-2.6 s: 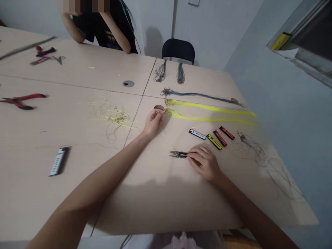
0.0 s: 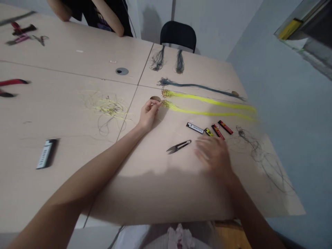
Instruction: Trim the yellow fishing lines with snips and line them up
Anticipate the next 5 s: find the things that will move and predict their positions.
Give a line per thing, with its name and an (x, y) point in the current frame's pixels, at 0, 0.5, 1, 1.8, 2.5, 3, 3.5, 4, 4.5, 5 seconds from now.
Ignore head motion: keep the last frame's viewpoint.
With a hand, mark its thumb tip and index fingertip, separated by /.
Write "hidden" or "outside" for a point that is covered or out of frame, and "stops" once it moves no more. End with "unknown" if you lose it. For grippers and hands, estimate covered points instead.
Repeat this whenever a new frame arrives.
black thread snips: (179, 146) (181, 135) (184, 109) (181, 113) (188, 113) stops
single yellow fishing line: (161, 105) (162, 103) (172, 108) (174, 111) (176, 112) (177, 112) (177, 113) (177, 113) stops
left hand: (161, 103)/(158, 105) (163, 99)/(161, 103) (176, 106)/(172, 110) (178, 111)/(174, 113) (178, 112)/(177, 114) (180, 113)/(178, 115) (180, 116)/(176, 118) (181, 114)/(176, 117) (181, 114)/(178, 119) (180, 115)/(176, 120)
right hand: (198, 149)/(196, 142) (180, 138)/(177, 134) (184, 112)/(178, 107) (180, 115)/(175, 109) (181, 113)/(180, 116) (181, 113)/(180, 115) (181, 113)/(181, 117) stops

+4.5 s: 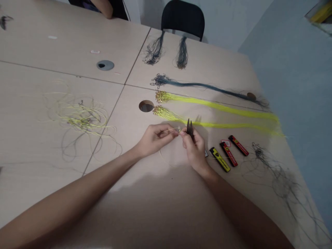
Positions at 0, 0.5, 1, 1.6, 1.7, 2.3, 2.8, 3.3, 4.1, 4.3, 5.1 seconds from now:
left hand: (179, 133)/(175, 138) (177, 134)/(173, 140) (176, 135)/(171, 139) (175, 134)/(171, 138) (175, 134)/(171, 138) (175, 136)/(170, 140) (174, 137)/(169, 141) (173, 134)/(169, 138) (175, 132)/(169, 137) (173, 128)/(169, 134) (176, 130)/(175, 134)
right hand: (181, 131)/(182, 134) (181, 130)/(182, 133) (180, 133)/(180, 134) (180, 132)/(179, 134) (179, 132)/(179, 134) (179, 134)/(178, 135) (182, 131)/(181, 132) (179, 131)/(179, 133) (182, 130)/(179, 133) (190, 127)/(178, 130) unknown

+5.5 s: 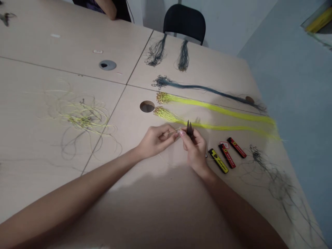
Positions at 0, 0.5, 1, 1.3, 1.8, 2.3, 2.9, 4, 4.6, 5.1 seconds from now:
black thread snips: (190, 132) (191, 132) (188, 134) (183, 135) stops
right hand: (181, 131)/(180, 132) (181, 130)/(180, 132) (191, 128)/(180, 135) (184, 129)/(175, 132) (183, 129)/(174, 130) (185, 128)/(175, 126) (187, 127)/(181, 139) (184, 129)/(177, 142) (184, 129)/(179, 138) (184, 129)/(178, 143)

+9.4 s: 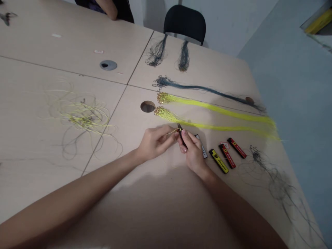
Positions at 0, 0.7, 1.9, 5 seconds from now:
black thread snips: (182, 136) (189, 133) (194, 137) (165, 167)
left hand: (177, 135)/(175, 139) (175, 134)/(172, 138) (171, 131)/(168, 134) unknown
right hand: (183, 130)/(178, 140) (179, 133)/(179, 135) (186, 146)/(190, 147) (154, 168)/(150, 169)

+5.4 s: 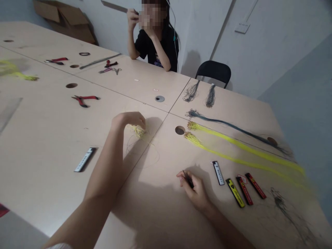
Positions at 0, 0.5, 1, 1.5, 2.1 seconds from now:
black thread snips: (188, 180) (174, 160) (161, 135) stops
right hand: (180, 177)/(176, 179) (166, 161)/(163, 161) (155, 136)/(153, 136) stops

